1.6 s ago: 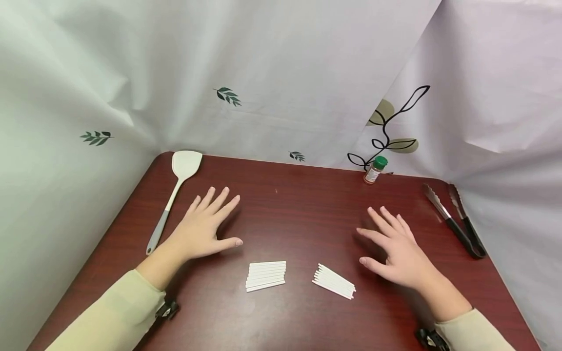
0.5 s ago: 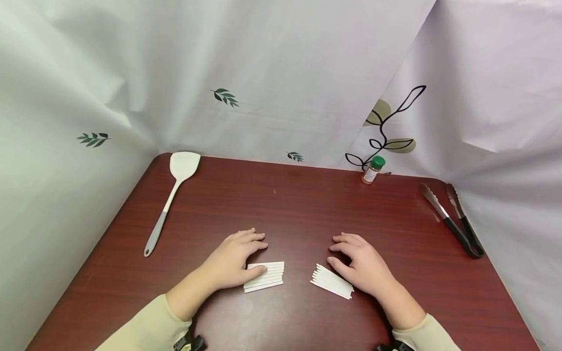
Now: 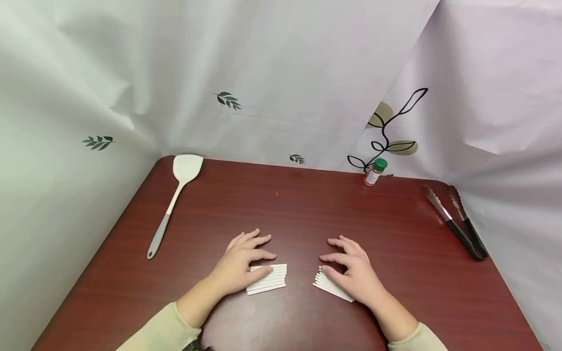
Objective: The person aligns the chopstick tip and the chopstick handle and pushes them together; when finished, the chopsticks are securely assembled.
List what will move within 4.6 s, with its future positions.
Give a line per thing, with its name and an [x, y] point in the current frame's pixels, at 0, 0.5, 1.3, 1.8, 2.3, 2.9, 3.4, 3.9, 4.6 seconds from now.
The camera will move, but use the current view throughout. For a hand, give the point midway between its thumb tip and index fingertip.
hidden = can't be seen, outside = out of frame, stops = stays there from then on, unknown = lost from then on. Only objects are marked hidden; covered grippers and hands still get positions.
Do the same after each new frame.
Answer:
white chopstick handle: [269, 266] [269, 266] [268, 266] [267, 266] [267, 258] [270, 242] [280, 246] [283, 252] [286, 258]
white chopstick tip: [330, 272] [330, 272] [334, 271] [334, 273] [339, 260] [337, 247] [327, 249] [322, 256] [317, 262]
left hand: [268, 267] [270, 271] [268, 271] [266, 272] [264, 263] [270, 245] [281, 250] [284, 257] [286, 262]
right hand: [319, 268] [319, 274] [319, 275] [320, 278] [325, 263] [322, 246] [312, 252] [308, 260] [302, 267]

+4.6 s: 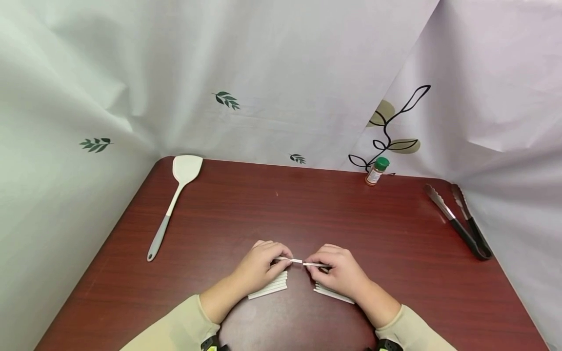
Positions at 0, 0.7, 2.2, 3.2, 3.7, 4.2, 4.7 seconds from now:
white chopstick handle: [287, 259] [289, 260] [290, 265] [293, 257] [295, 270] [291, 258] [266, 241]
white chopstick tip: [319, 265] [319, 266] [318, 263] [320, 245] [318, 241] [304, 222] [272, 211]
left hand: [287, 264] [288, 266] [291, 271] [288, 262] [294, 285] [289, 274] [263, 257]
right hand: [304, 269] [301, 270] [302, 270] [317, 246] [320, 232] [302, 213] [268, 208]

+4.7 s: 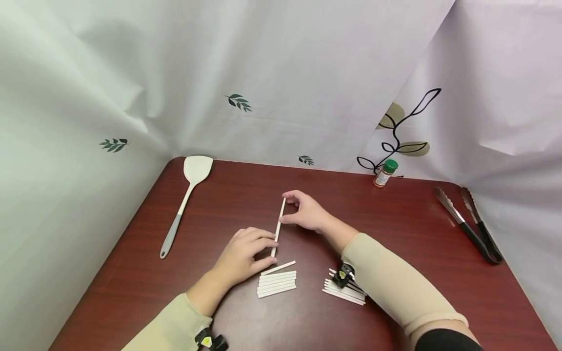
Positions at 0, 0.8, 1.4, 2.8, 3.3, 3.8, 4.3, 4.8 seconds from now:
white chopstick handle: [276, 241] [256, 230] stops
white chopstick tip: [282, 212] [260, 204] stops
left hand: [273, 256] [255, 248] [252, 244] [273, 260] [281, 270] [282, 266] [284, 269] [284, 273]
right hand: [278, 209] [253, 202] [252, 199] [293, 225] [314, 246] [324, 266] [326, 272] [327, 275]

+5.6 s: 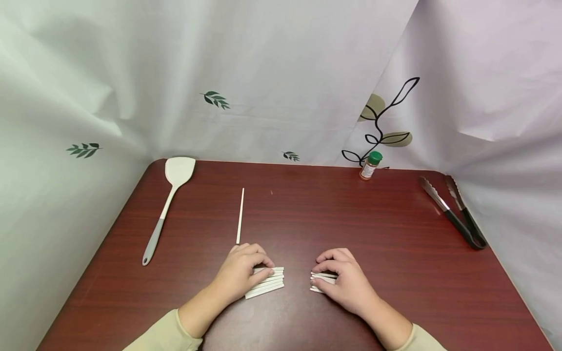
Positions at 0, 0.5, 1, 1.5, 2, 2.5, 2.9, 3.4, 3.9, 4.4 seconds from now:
white chopstick handle: [267, 270] [267, 270] [269, 272] [276, 278] [283, 276] [287, 281] [289, 284] [290, 284] [289, 281] [289, 279]
white chopstick tip: [328, 276] [328, 278] [326, 283] [329, 274] [324, 280] [322, 286] [322, 286] [321, 286] [319, 276] [319, 277]
left hand: [269, 274] [268, 274] [269, 275] [277, 281] [285, 281] [290, 286] [293, 288] [293, 290] [292, 286] [291, 285]
right hand: [309, 281] [310, 282] [307, 287] [310, 274] [305, 283] [303, 291] [302, 291] [302, 291] [305, 284] [305, 283]

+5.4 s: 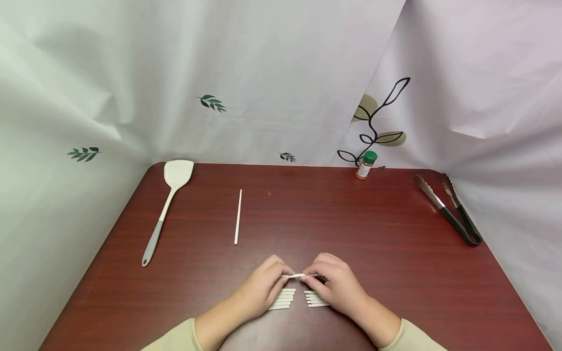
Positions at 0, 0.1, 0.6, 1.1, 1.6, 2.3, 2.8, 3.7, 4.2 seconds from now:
white chopstick handle: [287, 276] [287, 276] [287, 275] [284, 274] [295, 275] [292, 271] [288, 264] [271, 254] [265, 247]
white chopstick tip: [314, 275] [314, 275] [313, 272] [315, 259] [324, 250] [317, 239] [312, 231] [280, 219] [271, 214]
left hand: [286, 281] [286, 281] [287, 280] [285, 282] [286, 290] [282, 289] [279, 282] [266, 269] [260, 262]
right hand: [298, 281] [298, 282] [300, 277] [314, 260] [326, 247] [319, 234] [312, 223] [276, 221] [265, 215]

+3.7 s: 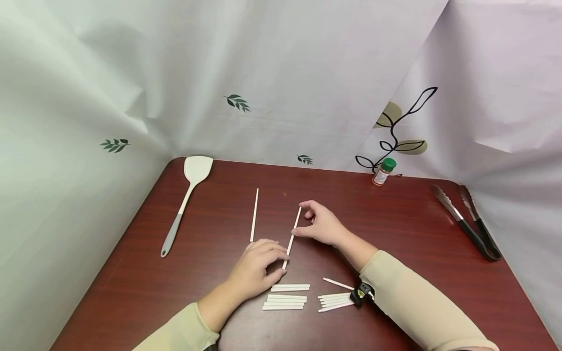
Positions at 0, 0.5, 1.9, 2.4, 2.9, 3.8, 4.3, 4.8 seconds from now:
white chopstick handle: [288, 253] [282, 247] [269, 232] stops
white chopstick tip: [297, 220] [288, 215] [269, 205] [267, 204] [275, 203] [272, 206] stops
left hand: [283, 268] [276, 261] [266, 246] stops
right hand: [293, 221] [283, 215] [263, 206] [260, 204] [265, 198] [266, 204] stops

